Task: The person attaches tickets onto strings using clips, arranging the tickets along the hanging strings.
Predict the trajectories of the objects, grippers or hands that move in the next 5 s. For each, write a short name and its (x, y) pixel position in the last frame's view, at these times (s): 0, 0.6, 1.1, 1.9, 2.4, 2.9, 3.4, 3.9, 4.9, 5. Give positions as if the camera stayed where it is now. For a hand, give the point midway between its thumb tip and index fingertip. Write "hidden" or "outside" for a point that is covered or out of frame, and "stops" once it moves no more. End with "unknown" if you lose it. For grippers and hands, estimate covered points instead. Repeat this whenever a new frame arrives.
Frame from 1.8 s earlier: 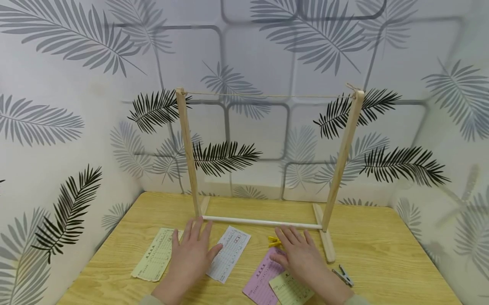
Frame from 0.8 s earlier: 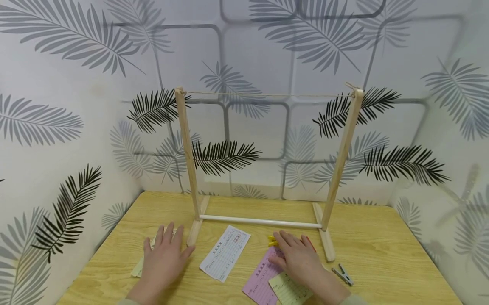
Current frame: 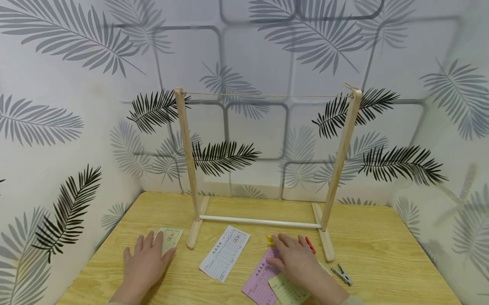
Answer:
left hand: (176, 233) (170, 234) (166, 235) (166, 245) (167, 242) (167, 237) (167, 236) (166, 237) (163, 235) (163, 235)
right hand: (269, 241) (267, 242) (264, 245) (261, 246) (264, 238) (268, 231) (270, 226) (268, 229) stops

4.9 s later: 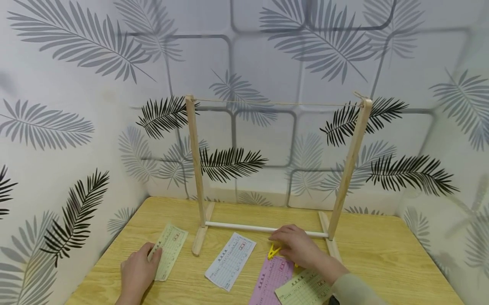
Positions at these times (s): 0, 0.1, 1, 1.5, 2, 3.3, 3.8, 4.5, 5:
pale yellow ticket: (167, 252) (167, 251) (166, 245) (167, 234) (177, 220) (205, 188) (212, 180) (215, 161) (217, 153)
yellow clip: (274, 252) (274, 252) (270, 241) (269, 227) (260, 208) (251, 140) (246, 117) (230, 98) (225, 92)
left hand: (168, 241) (168, 241) (165, 235) (166, 226) (178, 211) (202, 185) (209, 177) (210, 163) (214, 155)
right hand: (273, 237) (274, 237) (274, 231) (271, 219) (262, 201) (252, 136) (248, 113) (239, 96) (235, 90)

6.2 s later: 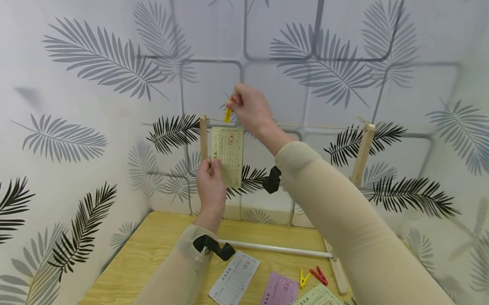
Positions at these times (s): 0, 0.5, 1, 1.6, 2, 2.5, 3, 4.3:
yellow clip: (228, 112) (227, 117) stops
left hand: (223, 160) (222, 158) (221, 158) (220, 158) (218, 159) (213, 163) (207, 174) (215, 209)
right hand: (235, 109) (233, 113) (232, 115) (230, 116) (229, 115) (231, 116) (242, 120) (269, 166)

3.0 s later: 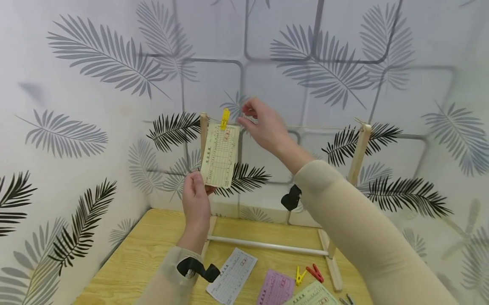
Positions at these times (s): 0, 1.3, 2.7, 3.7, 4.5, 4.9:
left hand: (207, 172) (214, 206) (228, 243) (234, 255) (234, 260) (235, 262)
right hand: (242, 119) (268, 165) (296, 235) (299, 255) (299, 259) (299, 261)

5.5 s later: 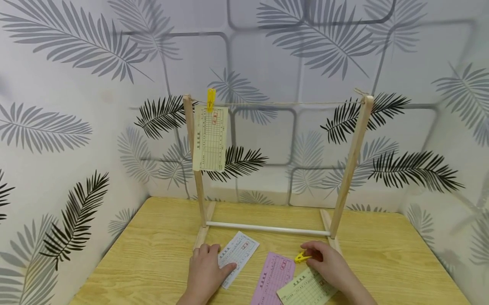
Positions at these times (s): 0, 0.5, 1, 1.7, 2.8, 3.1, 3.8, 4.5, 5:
white ticket: (235, 258) (235, 258) (233, 260) (232, 256) (233, 247) (233, 247) (232, 246) (229, 238) (233, 231)
yellow clip: (302, 258) (302, 258) (302, 257) (302, 257) (302, 257) (301, 256) (301, 252) (303, 239) (305, 227)
left hand: (231, 249) (232, 252) (232, 248) (227, 244) (228, 237) (227, 237) (226, 236) (223, 230) (228, 224)
right hand: (300, 246) (299, 246) (299, 247) (299, 247) (301, 248) (301, 249) (302, 245) (304, 230) (302, 214)

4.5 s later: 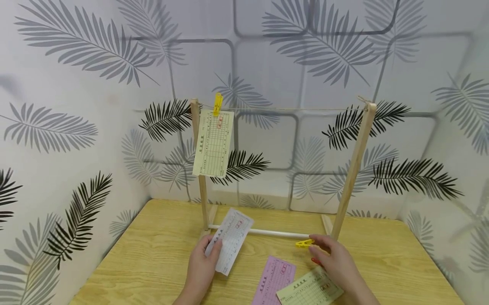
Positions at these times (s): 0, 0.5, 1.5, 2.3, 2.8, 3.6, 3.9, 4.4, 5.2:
white ticket: (230, 241) (235, 234) (244, 214) (253, 183) (252, 168) (254, 156) (254, 153) (254, 151) (255, 148)
yellow clip: (304, 243) (306, 231) (306, 199) (302, 154) (295, 123) (272, 100) (267, 97) (259, 98) (257, 99)
left hand: (224, 233) (229, 227) (239, 207) (246, 182) (245, 169) (248, 159) (249, 157) (250, 155) (251, 152)
right hand: (305, 235) (303, 218) (304, 190) (301, 149) (294, 121) (273, 97) (268, 95) (260, 95) (258, 96)

